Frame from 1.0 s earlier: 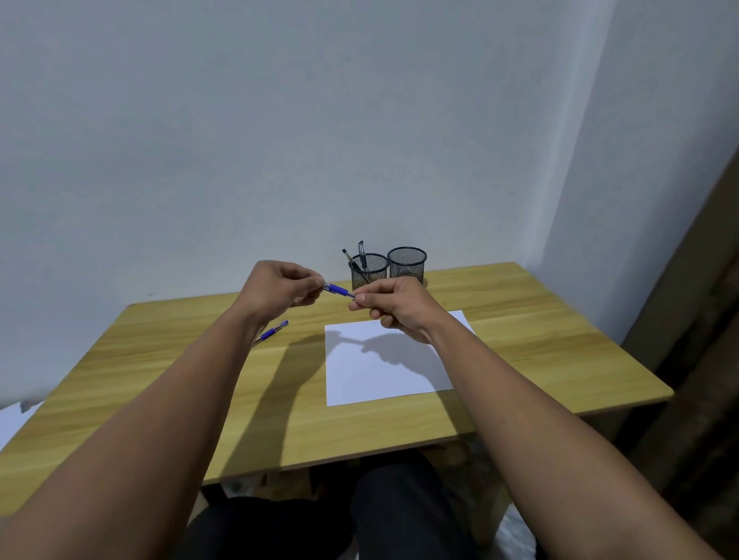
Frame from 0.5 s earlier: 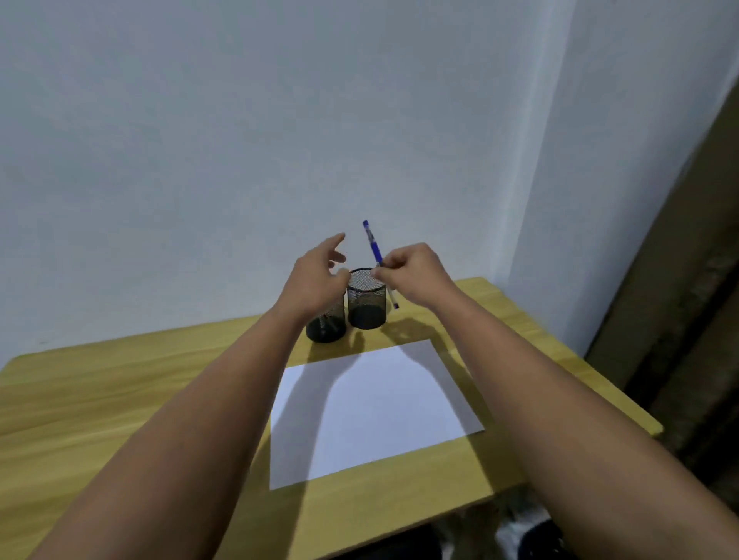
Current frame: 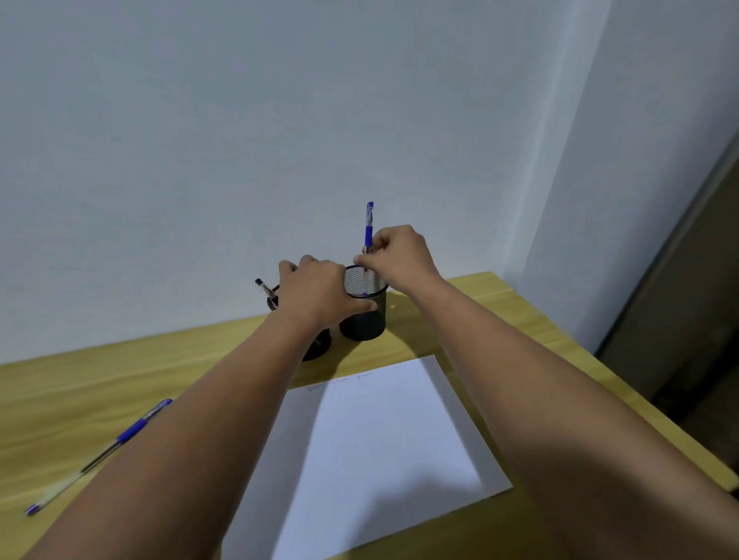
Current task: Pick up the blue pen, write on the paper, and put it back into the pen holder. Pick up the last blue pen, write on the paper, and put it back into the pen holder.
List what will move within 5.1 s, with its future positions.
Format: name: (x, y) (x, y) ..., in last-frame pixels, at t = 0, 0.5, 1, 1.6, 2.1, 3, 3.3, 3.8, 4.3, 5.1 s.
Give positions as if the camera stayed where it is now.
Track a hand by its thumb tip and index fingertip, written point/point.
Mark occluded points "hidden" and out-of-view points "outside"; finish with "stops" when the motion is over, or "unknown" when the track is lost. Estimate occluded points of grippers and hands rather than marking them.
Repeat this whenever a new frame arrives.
blue capped pen: (368, 253) (364, 292) stops
blue pen with clear barrel: (100, 457) (100, 457) (100, 457) (160, 427) (234, 342) (391, 277) (426, 317) (420, 349) stops
blue pen cap: (157, 409) (157, 409) (157, 409) (126, 425) (194, 383) (154, 413) (148, 415) (137, 419) stops
left hand: (376, 302)/(342, 288) (364, 289)/(333, 265) (128, 417)/(123, 398) (94, 438)/(103, 414) (184, 394)/(191, 395) (148, 413)/(151, 414) (171, 413)/(164, 392) (245, 460)/(241, 405) stops
right hand: (355, 262)/(368, 261) (386, 246)/(384, 232) (215, 353)/(204, 355) (170, 415)/(164, 416) (207, 367)/(210, 366) (373, 277)/(371, 301) (400, 315)/(394, 325) (382, 338)/(397, 367) (385, 348)/(400, 370) (384, 350)/(397, 376)

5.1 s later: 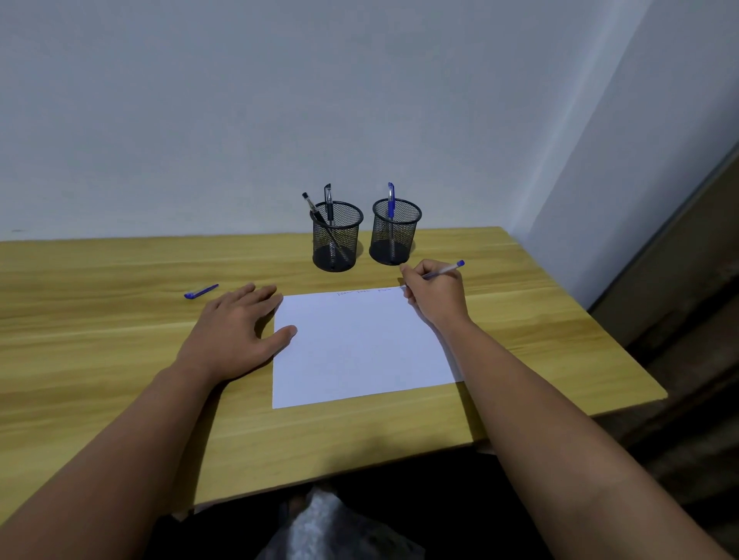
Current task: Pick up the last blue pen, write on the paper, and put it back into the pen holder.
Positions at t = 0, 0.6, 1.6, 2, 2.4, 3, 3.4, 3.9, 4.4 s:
blue pen with clear barrel: (433, 275) (436, 275) (438, 273) (460, 270) (452, 253) (368, 243) (344, 264) (324, 271) (349, 267)
blue pen cap: (201, 291) (201, 291) (201, 291) (201, 291) (201, 291) (201, 291) (198, 292) (251, 261) (289, 258)
left hand: (290, 329)/(281, 295) (291, 330)/(281, 295) (290, 328)/(280, 295) (289, 329)/(281, 295) (290, 331)/(279, 290) (163, 309)/(169, 311) (197, 300)/(189, 286) (242, 266)/(249, 272) (277, 256)/(289, 261)
right hand: (403, 271)/(412, 292) (409, 272)/(417, 294) (416, 271)/(420, 294) (435, 263)/(434, 280) (423, 239)/(435, 259) (361, 232)/(357, 240) (344, 257)/(339, 262) (327, 277)/(326, 269) (345, 272)/(345, 265)

